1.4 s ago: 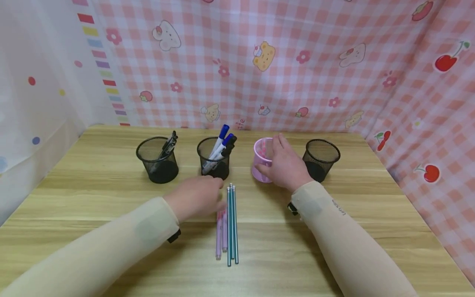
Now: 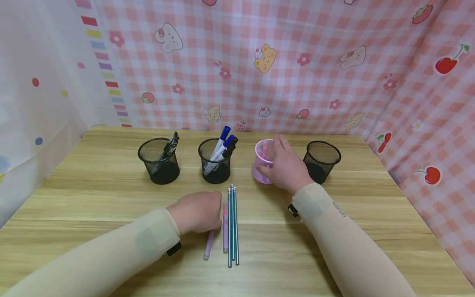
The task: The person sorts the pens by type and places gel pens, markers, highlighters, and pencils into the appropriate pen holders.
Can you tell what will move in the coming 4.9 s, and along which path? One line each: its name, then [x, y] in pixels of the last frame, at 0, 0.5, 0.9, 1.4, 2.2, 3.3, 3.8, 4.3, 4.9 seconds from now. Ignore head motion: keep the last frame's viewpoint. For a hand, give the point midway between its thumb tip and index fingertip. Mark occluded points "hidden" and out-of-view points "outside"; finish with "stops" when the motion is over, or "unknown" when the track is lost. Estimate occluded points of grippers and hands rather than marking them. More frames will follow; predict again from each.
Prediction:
pink highlighter: [212, 233] [203, 231] [205, 219] [223, 195] [240, 163] [250, 147] [255, 149] [263, 158] [265, 162]
left hand: [217, 214] [214, 210] [217, 196] [225, 177] [228, 149] [239, 141] [247, 142] [252, 145] [256, 147]

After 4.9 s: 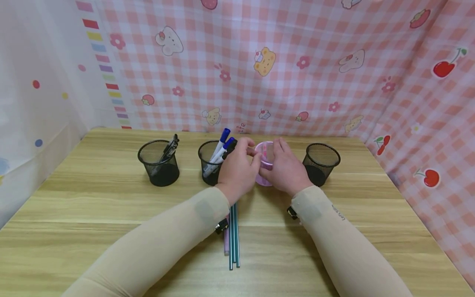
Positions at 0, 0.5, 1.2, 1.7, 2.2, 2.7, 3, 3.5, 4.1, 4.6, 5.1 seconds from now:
pink highlighter: [226, 233] [226, 233] [226, 233] [226, 233] [226, 230] [221, 231] [214, 230] [213, 230] [210, 228] [211, 226] [220, 213]
left hand: [256, 149] [255, 149] [241, 185] [227, 202] [225, 213] [225, 213] [223, 212] [222, 211] [223, 209] [227, 201] [232, 190]

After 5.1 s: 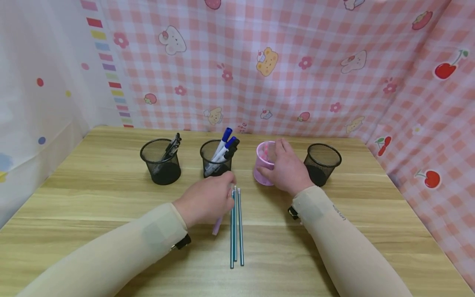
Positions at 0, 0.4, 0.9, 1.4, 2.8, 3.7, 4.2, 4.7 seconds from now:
pink highlighter: [222, 212] [233, 199] [247, 178] [253, 158] [259, 146] [266, 161] hidden hidden
left hand: [233, 189] [238, 176] [245, 159] [245, 144] [250, 139] [255, 148] [254, 160] [234, 191]

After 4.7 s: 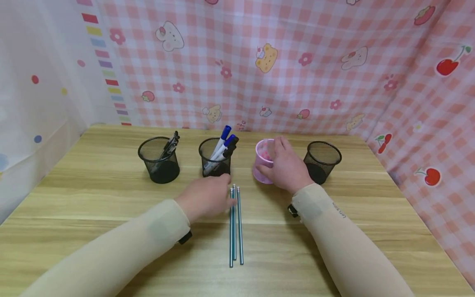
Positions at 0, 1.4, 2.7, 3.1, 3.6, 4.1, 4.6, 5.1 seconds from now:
green striped pencil: [231, 227] [231, 227] [231, 227] [231, 226] [228, 224] [218, 223] [214, 215] [233, 199]
left hand: [233, 189] [231, 205] [231, 209] [231, 208] [228, 205] [224, 203] [224, 199] [241, 175]
right hand: [263, 152] [266, 152] [311, 145] [312, 153] unknown

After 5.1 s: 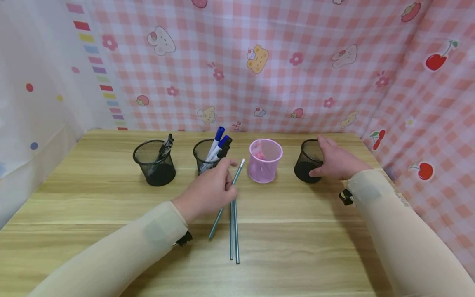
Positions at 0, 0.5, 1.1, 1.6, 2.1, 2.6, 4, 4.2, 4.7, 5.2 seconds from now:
green striped pencil: [227, 199] [232, 193] [236, 186] [256, 169] [276, 150] [288, 133] [313, 159] stops
left hand: [235, 175] [241, 165] [239, 153] [251, 139] [265, 130] [277, 122] [293, 137] [294, 143] [265, 175] [231, 188]

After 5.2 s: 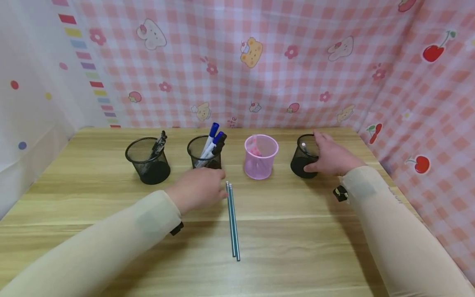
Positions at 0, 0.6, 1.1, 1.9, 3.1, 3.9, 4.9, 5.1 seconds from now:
green striped pencil: [231, 219] [231, 219] [231, 220] [217, 217] [212, 220] [206, 213] [230, 185] [235, 178]
left hand: [227, 185] [226, 197] [230, 196] [223, 191] [223, 190] [230, 181] [241, 149] [239, 142]

